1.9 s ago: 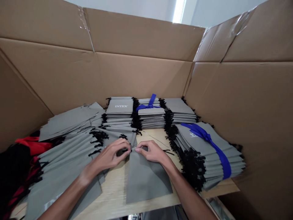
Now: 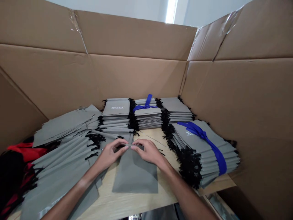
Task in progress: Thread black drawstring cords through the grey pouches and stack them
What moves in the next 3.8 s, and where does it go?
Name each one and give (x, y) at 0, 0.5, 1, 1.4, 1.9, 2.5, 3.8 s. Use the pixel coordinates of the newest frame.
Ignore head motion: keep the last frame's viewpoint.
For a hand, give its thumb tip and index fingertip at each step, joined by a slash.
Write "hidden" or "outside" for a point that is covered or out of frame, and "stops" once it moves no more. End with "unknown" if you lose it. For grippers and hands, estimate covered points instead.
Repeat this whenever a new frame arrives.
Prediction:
grey pouch with black drawstring: (136, 170) (122, 151) (120, 150) (119, 150) stops
left hand: (128, 146)/(127, 145) (110, 134)/(108, 133) (109, 133)/(107, 131) stops
right hand: (133, 146)/(130, 147) (143, 133)/(141, 136) (143, 134)/(143, 137) (144, 133)/(144, 137) (142, 135)/(143, 137) (144, 136)/(147, 137) (149, 136)/(149, 136)

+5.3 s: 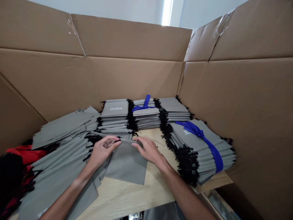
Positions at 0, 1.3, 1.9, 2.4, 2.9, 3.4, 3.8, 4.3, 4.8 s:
grey pouch with black drawstring: (128, 162) (140, 169) (142, 172) (142, 171) (135, 171) (119, 155) (118, 156) (116, 155) (116, 152)
left hand: (122, 142)/(118, 141) (126, 150)/(123, 153) (124, 152)/(126, 153) (121, 151)/(123, 152) (127, 147)/(126, 145) (110, 134)/(108, 135) (113, 136)/(110, 135) (110, 135)/(107, 133) (109, 135)/(105, 133)
right hand: (133, 144)/(131, 143) (131, 150)/(128, 151) (131, 150)/(129, 151) (133, 149)/(131, 149) (129, 150)/(127, 148) (139, 138)/(139, 144) (138, 140)/(139, 143) (140, 141)/(141, 144) (141, 140)/(142, 143)

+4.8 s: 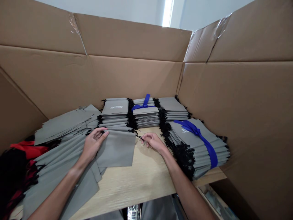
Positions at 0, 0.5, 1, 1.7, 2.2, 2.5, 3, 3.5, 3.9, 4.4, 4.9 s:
grey pouch with black drawstring: (116, 149) (116, 148) (116, 148) (116, 148) (116, 149) (118, 153) (121, 150) (121, 150) (123, 154) (117, 154) (117, 151)
left hand: (110, 132)/(106, 130) (110, 132)/(106, 130) (110, 132)/(107, 130) (109, 132)/(106, 131) (110, 131)/(107, 132) (114, 134)/(112, 133) (114, 134)/(112, 134) (114, 135)/(113, 135) (116, 143)/(119, 142) (121, 148)/(120, 145) (117, 148)/(120, 144)
right hand: (141, 138)/(141, 141) (143, 138)/(142, 140) (144, 138)/(143, 139) (144, 137)/(143, 140) (144, 138)/(144, 140) (142, 138)/(142, 140) (147, 136)/(147, 138) (147, 135)/(148, 138) (132, 146)/(128, 139) (128, 148)/(120, 144) (129, 146)/(120, 142)

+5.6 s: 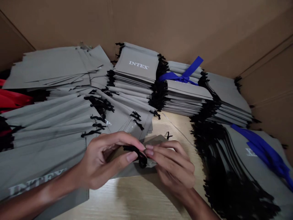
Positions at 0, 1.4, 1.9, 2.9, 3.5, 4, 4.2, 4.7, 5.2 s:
grey pouch with black drawstring: (140, 163) (141, 166) (141, 177) (137, 176) (135, 176) (138, 176) (133, 178) (130, 182) (129, 182)
left hand: (135, 152)/(142, 149) (134, 133)/(130, 134) (159, 163)/(166, 166) (156, 158)/(159, 165) (156, 159)/(157, 166) (156, 149)/(158, 148) (155, 134)/(145, 141) (143, 124)/(134, 136) (142, 123)/(132, 135)
right hand: (159, 154)/(147, 150) (180, 173)/(173, 176) (172, 174)/(160, 185) (171, 179)/(171, 193) (171, 190)/(174, 202) (170, 181)/(170, 194) (170, 181)/(170, 195) (171, 182)/(174, 197) (171, 191)/(176, 202)

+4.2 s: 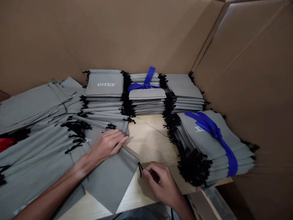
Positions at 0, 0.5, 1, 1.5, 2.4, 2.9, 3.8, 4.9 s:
left hand: (126, 137)/(121, 145) (118, 132)/(110, 144) (116, 132)/(109, 144) (115, 132)/(109, 144) (111, 132)/(107, 146) (105, 132)/(106, 145) (113, 130)/(108, 144) (111, 130)/(107, 144)
right hand: (145, 171)/(147, 181) (146, 171)/(150, 181) (148, 178)/(152, 185) (149, 180)/(153, 187) (141, 166)/(138, 173) (134, 169)/(135, 173) (147, 166)/(147, 164) (151, 166)/(153, 169)

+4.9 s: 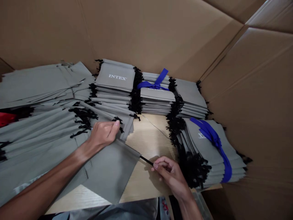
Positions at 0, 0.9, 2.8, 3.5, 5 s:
grey pouch with black drawstring: (111, 169) (120, 175) hidden (101, 140) (105, 151)
left hand: (118, 123)/(111, 136) (151, 159)/(151, 159) unknown
right hand: (154, 163)/(153, 166) (164, 158)/(160, 157) unknown

